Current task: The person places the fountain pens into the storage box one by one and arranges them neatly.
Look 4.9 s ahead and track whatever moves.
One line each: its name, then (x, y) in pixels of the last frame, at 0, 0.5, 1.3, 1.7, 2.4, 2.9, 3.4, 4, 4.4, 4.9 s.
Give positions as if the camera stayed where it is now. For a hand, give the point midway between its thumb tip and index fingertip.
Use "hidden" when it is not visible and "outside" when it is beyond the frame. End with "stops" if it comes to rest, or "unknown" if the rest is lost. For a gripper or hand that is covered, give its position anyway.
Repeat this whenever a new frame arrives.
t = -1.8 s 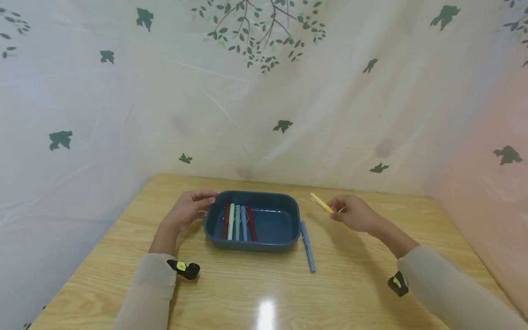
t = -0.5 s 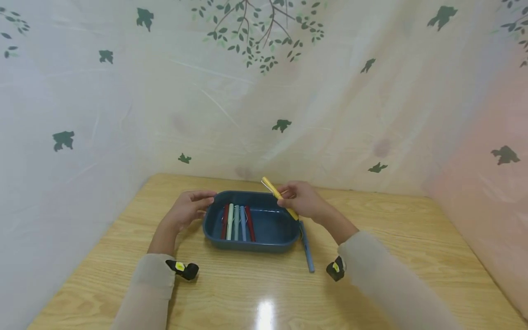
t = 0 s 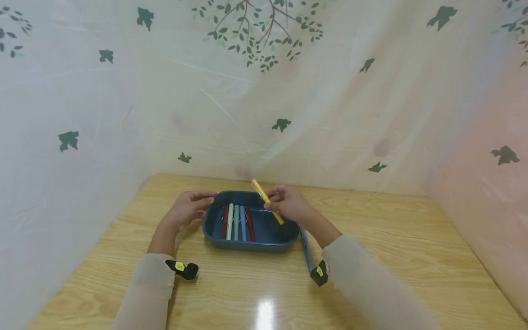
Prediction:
yellow fountain pen: (268, 202) (264, 209) (259, 221) stops
right hand: (265, 203) (261, 209) (256, 217) (255, 219) (257, 221) (260, 221) (259, 221) (264, 209) (272, 204) (287, 201)

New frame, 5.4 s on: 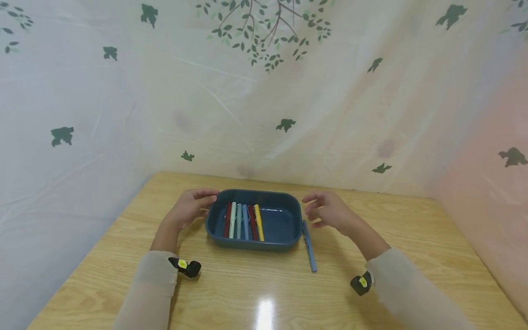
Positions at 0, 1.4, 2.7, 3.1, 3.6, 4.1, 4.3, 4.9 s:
blue fountain pen: (309, 247) (311, 248) (321, 236) (323, 227) (324, 218) (317, 209) (311, 207) (293, 204)
right hand: (307, 207) (307, 237) (317, 229) (320, 220) (320, 211) (312, 202) (306, 200) (288, 197)

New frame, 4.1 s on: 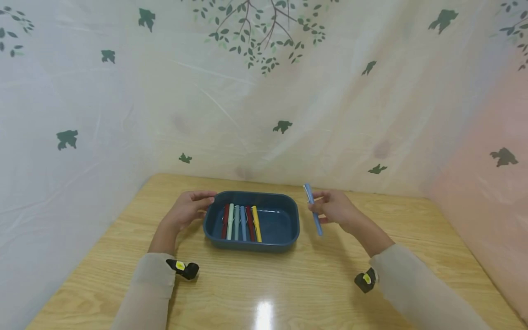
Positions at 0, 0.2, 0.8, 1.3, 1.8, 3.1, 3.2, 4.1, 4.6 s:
blue fountain pen: (314, 209) (308, 208) (290, 204) (277, 207) (269, 212) (263, 223) stops
right hand: (309, 203) (303, 200) (285, 198) (273, 201) (265, 207) (263, 221) stops

